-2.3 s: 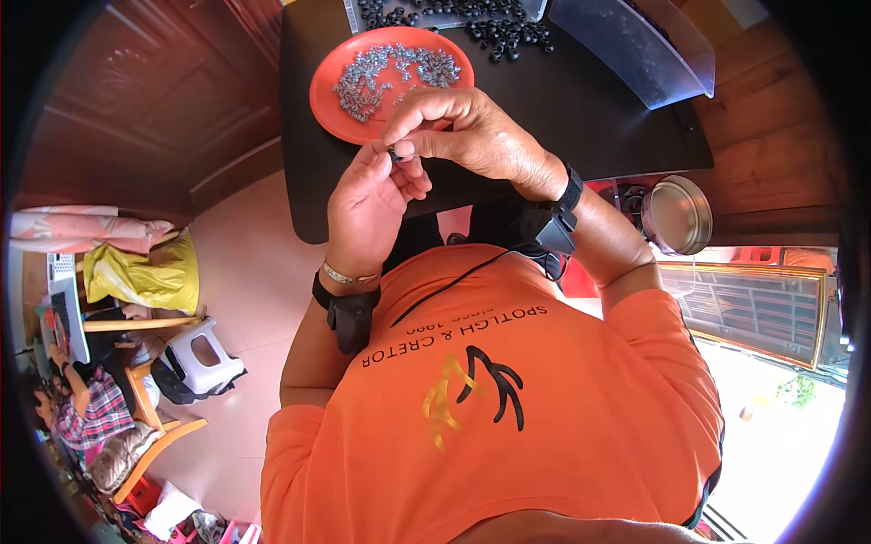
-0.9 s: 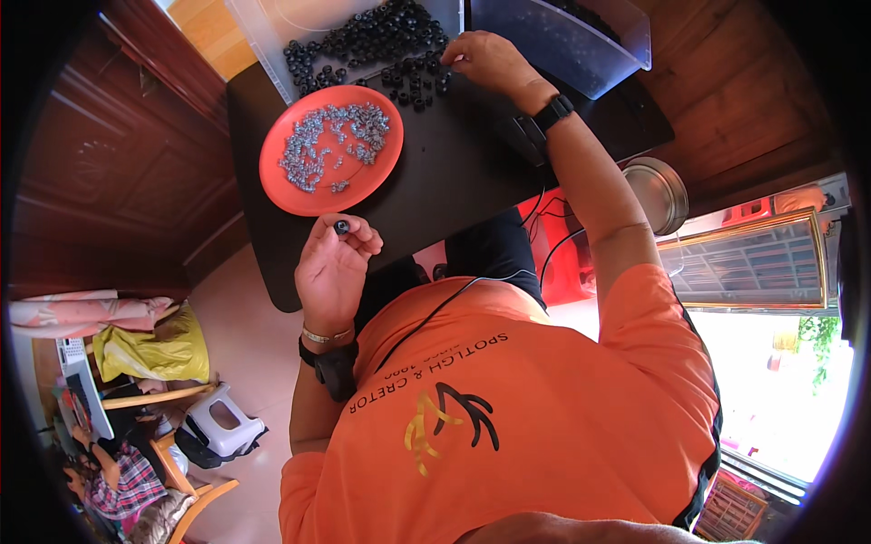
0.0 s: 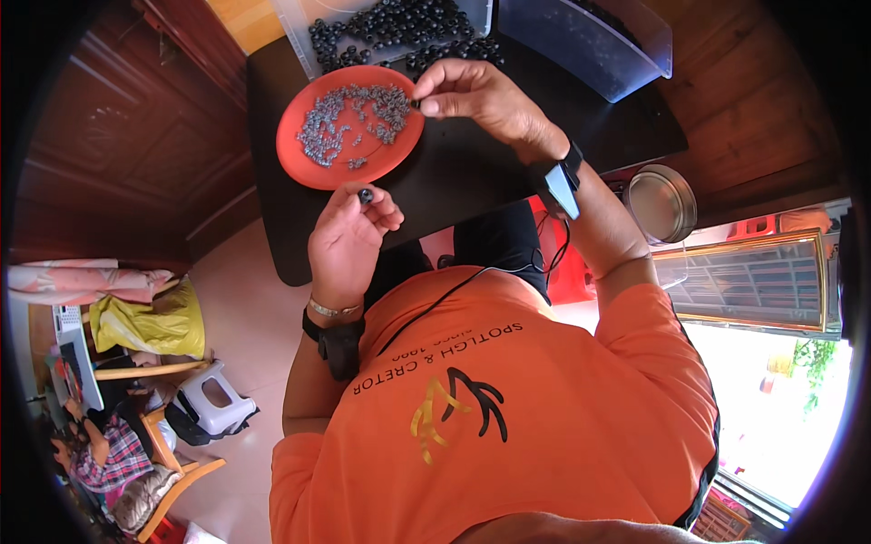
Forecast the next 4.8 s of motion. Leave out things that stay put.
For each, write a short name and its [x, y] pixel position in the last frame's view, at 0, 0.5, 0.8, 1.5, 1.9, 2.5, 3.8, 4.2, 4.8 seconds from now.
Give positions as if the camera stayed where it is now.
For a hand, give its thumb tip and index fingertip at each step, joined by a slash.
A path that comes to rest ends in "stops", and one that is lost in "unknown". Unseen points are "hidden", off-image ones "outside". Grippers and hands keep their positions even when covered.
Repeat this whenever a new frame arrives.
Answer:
black round plastic shell: [365, 196] [370, 187] [367, 189] [365, 190] [373, 189] [371, 187] [377, 186] [380, 189] [415, 126]
small black plastic plunger: [415, 105] [390, 150] [383, 156] [374, 166] [375, 174] [371, 179] [377, 180] [381, 185] hidden
left hand: [348, 199]/[368, 196] [349, 190]/[374, 183] [346, 193]/[370, 186] [345, 193]/[372, 179] [350, 190]/[376, 175] [353, 188]/[375, 178] [357, 186]/[374, 177] [361, 185]/[377, 179] [359, 186]/[385, 172]
right hand: [424, 107]/[414, 100] [399, 146]/[380, 141] [390, 152]/[370, 151] [385, 158]/[367, 156] [386, 168]/[369, 166] [379, 182]/[371, 172] [382, 206]/[382, 173] [384, 205]/[388, 178] [428, 128]/[433, 106]

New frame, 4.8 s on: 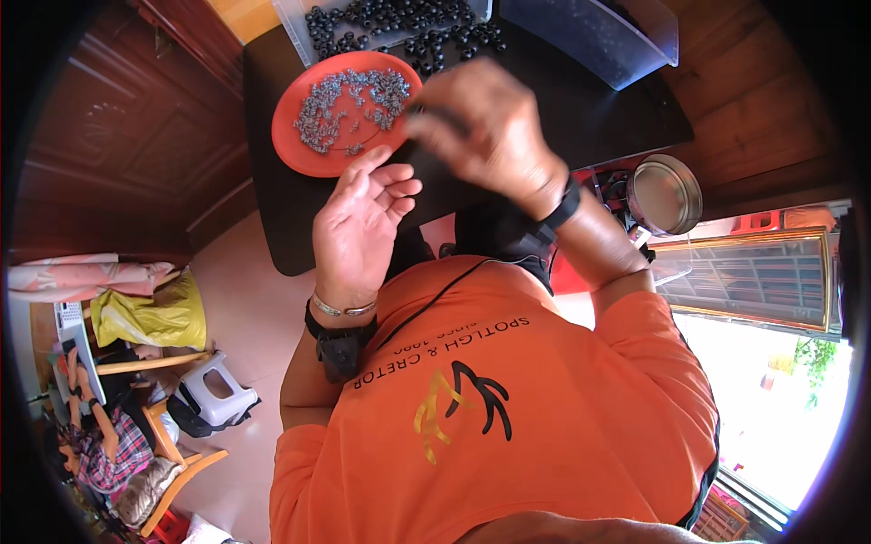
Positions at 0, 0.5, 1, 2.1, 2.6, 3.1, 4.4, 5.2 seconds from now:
black round plastic shell: hidden hidden hidden [381, 174] [368, 181] [342, 184] [327, 128] [341, 136]
left hand: [356, 173]/[383, 158] [336, 181]/[361, 179] [339, 181]/[365, 180] [359, 174]/[381, 162] [346, 181]/[368, 174] [326, 187]/[346, 185] [311, 130]/[333, 128] [322, 142]/[342, 129]
right hand: [427, 113]/[432, 90] outside [430, 63]/[426, 50] [389, 191]/[381, 165] [386, 186]/[383, 167] [363, 125]/[356, 119] [349, 116]/[341, 115] [352, 120]/[336, 117]

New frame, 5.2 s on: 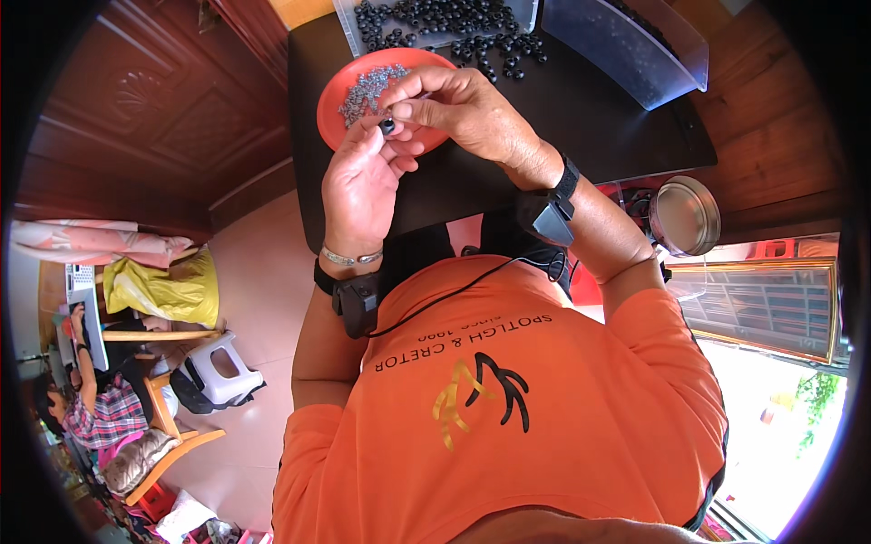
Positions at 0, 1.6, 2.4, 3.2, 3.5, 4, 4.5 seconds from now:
black round plastic shell: [386, 126] [376, 160] [427, 145] [425, 150] [428, 149] [431, 158] [433, 162]
small black plastic plunger: hidden hidden [447, 120] [426, 141] [428, 144] [431, 153] [434, 157]
left hand: [367, 130]/[388, 120] [360, 162]/[385, 161] [405, 146]/[431, 144] [403, 145]/[428, 145] [404, 148]/[426, 137] [406, 153]/[430, 139] [411, 154]/[439, 145]
right hand: [400, 112]/[385, 108] [461, 62]/[453, 60] [454, 114]/[436, 109] [436, 146]/[423, 134] [436, 171]/[425, 136] [437, 176]/[432, 144] [439, 176]/[435, 148]

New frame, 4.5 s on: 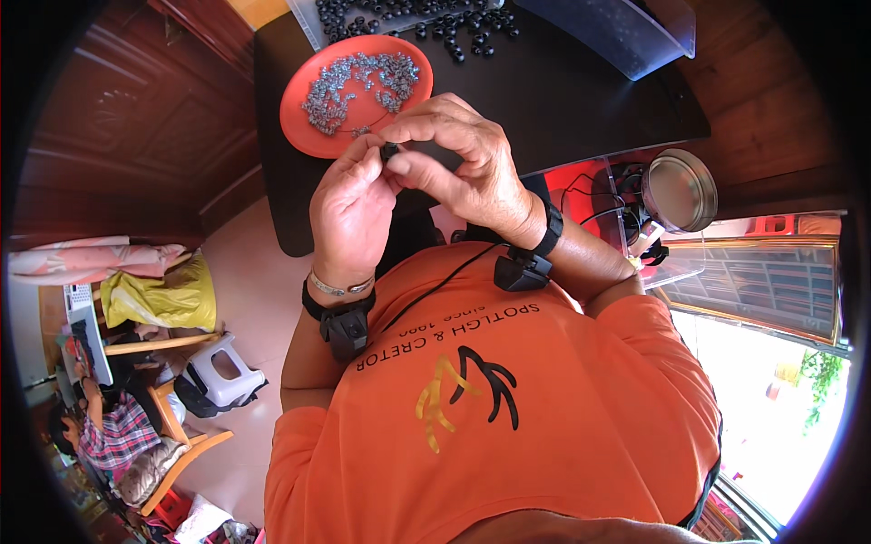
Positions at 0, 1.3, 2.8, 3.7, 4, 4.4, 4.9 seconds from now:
black round plastic shell: hidden hidden hidden [409, 57] [390, 141] [390, 152] [386, 163]
left hand: [366, 147]/[395, 134] [370, 160]/[401, 132] [328, 156]/[354, 148] [338, 150]/[370, 144] [364, 142]/[397, 143] [366, 151]/[395, 142] [368, 163]/[386, 154]
right hand: [396, 167]/[388, 138] [397, 172]/[392, 142] outside [409, 56]/[404, 60] [397, 135]/[383, 135] [396, 165]/[384, 147] [398, 174]/[388, 153]

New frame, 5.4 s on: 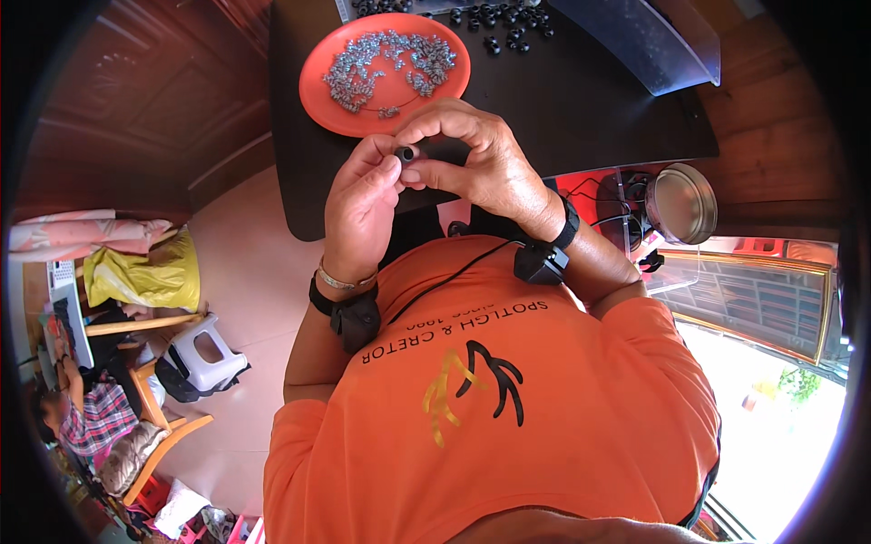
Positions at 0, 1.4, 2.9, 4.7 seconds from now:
black round plastic shell: [406, 154] [404, 159] [360, 149] [369, 153]
left hand: [387, 156]/[404, 148] [382, 150]/[412, 138] [342, 154]/[365, 148] [351, 155]/[379, 150]
right hand: [414, 172]/[404, 149] [416, 175]/[406, 146] [395, 99]/[385, 90] [422, 73]/[404, 71]

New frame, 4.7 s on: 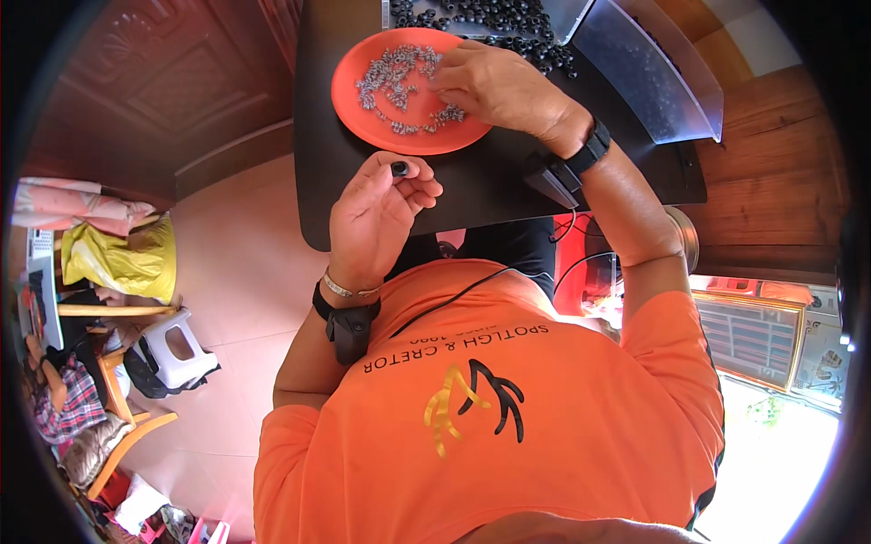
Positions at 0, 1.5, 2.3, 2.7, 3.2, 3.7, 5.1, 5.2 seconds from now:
black round plastic shell: [399, 169] [425, 164] [435, 172] [439, 176] [439, 173] [451, 168] [459, 160] [460, 160]
small black plastic plunger: hidden hidden hidden hidden hidden [505, 114] [464, 153] [465, 154]
left hand: [380, 167]/[409, 167] [411, 158]/[437, 156] [434, 158]/[455, 155] [423, 171]/[442, 178] [423, 169]/[440, 176] [434, 163]/[452, 170] [435, 148]/[456, 153] [435, 149]/[454, 154]
right hand: [452, 96]/[435, 90] [448, 168]/[444, 156] [460, 183]/[461, 160] [536, 86]/[533, 76] [534, 76]/[530, 71] [514, 116]/[497, 101] [467, 180]/[472, 152] [467, 179]/[473, 152]

